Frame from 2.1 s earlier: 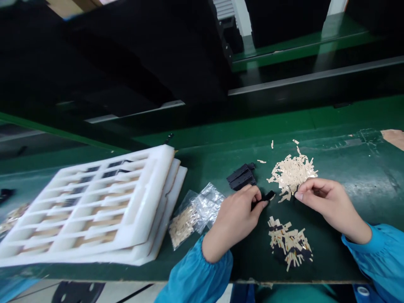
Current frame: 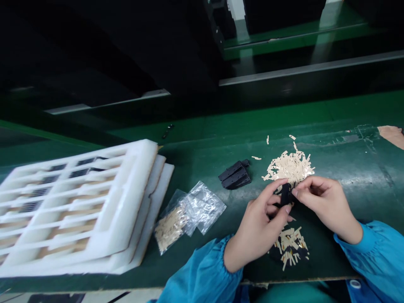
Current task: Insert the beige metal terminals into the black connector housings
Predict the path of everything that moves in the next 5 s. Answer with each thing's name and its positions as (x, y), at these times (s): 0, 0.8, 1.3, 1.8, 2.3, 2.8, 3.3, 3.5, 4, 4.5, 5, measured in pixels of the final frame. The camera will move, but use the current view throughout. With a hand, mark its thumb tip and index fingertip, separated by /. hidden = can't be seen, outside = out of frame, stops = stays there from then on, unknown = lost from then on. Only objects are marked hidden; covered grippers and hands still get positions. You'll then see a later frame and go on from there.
black connector housing: (286, 194) (287, 196) (287, 196) (285, 196) (287, 196) (287, 196) (289, 196) (287, 200) (285, 203) (285, 205) (291, 175)
left hand: (289, 208)/(288, 181) (289, 208)/(289, 182) (290, 209)/(289, 183) (290, 209)/(287, 182) (291, 210)/(288, 182) (291, 210)/(288, 181) (295, 209)/(289, 188) (291, 198)/(287, 214) (290, 200)/(286, 215) (290, 200)/(286, 216) (282, 195)/(279, 185)
right hand: (296, 192)/(296, 196) (293, 193)/(294, 195) (294, 194)/(296, 195) (291, 198)/(294, 201) (291, 199)/(296, 201) (292, 199)/(295, 200) (290, 198)/(297, 200) (290, 197)/(296, 200) (289, 204)/(294, 197) (295, 193)/(301, 197) (299, 184)/(302, 198)

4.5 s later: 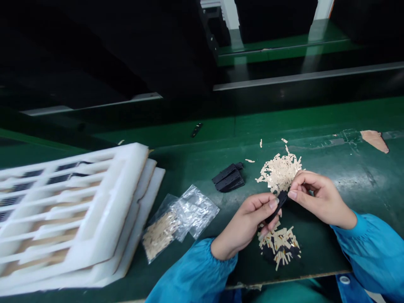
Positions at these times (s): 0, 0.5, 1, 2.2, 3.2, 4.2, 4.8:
black connector housing: (277, 205) (283, 177) (306, 115) (306, 115) hidden hidden hidden
small beige metal terminal: hidden hidden (273, 226) (283, 198) (285, 195) (281, 192) (282, 196)
left hand: (281, 199)/(278, 216) (274, 195)/(272, 187) (269, 231)/(266, 227) (282, 194)/(279, 200) (278, 194)/(285, 194) (279, 194)/(279, 200) (279, 201)/(281, 204)
right hand: (286, 193)/(292, 197) (290, 184)/(293, 199) (285, 220)/(284, 224) (284, 202)/(284, 208) (288, 195)/(286, 199) (288, 195)/(288, 198) (291, 188)/(289, 194)

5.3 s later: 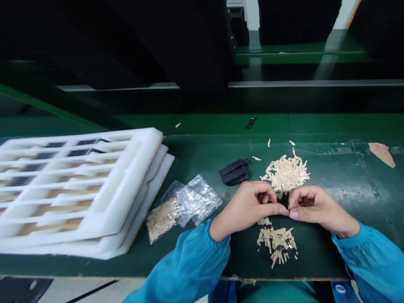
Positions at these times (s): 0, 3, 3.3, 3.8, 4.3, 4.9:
black connector housing: hidden (231, 162) (277, 184) (280, 193) (282, 197) (282, 197)
small beige metal terminal: (287, 209) hidden (292, 195) (287, 193) (287, 192) hidden
left hand: (291, 207)/(274, 209) (234, 162)/(239, 162) (276, 189)/(281, 171) (285, 202)/(283, 181) (282, 209)/(286, 180) (280, 210)/(288, 182)

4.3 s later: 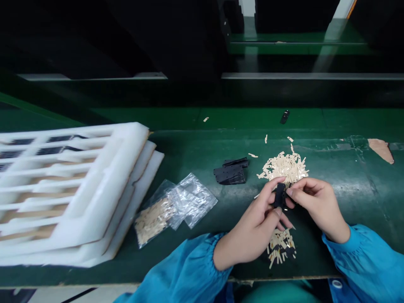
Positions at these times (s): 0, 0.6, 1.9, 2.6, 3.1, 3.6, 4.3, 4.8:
left hand: (281, 209)/(285, 178) (278, 211)/(286, 181) (278, 211)/(287, 182) (279, 211)/(286, 181) (279, 212)/(286, 181) (280, 212)/(287, 182) (279, 212)/(286, 182) (286, 208)/(288, 188)
right hand: (286, 191)/(291, 198) (286, 193)/(291, 198) (287, 194)/(290, 199) (286, 193)/(291, 195) (283, 200)/(289, 204) (284, 200)/(290, 205) (283, 201)/(288, 200) (285, 195)/(294, 204)

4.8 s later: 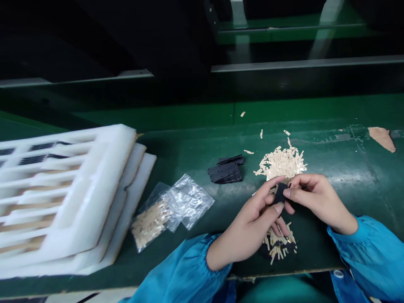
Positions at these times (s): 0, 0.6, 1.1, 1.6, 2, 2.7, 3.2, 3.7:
black connector housing: (280, 194) (279, 196) (280, 201) (277, 200) (278, 202) (281, 210) (277, 193) (277, 194)
left hand: (283, 205)/(286, 183) (280, 192)/(276, 210) (283, 197)/(278, 215) (282, 195)/(276, 211) (282, 196)/(276, 212) (284, 204)/(273, 222) (274, 194)/(267, 213) (274, 198)/(266, 217)
right hand: (282, 192)/(292, 200) (280, 199)/(287, 197) (282, 203)/(287, 202) (290, 187)/(292, 186) (291, 185)/(294, 190) (286, 193)/(290, 194) (286, 195)/(284, 201) (283, 193)/(288, 201)

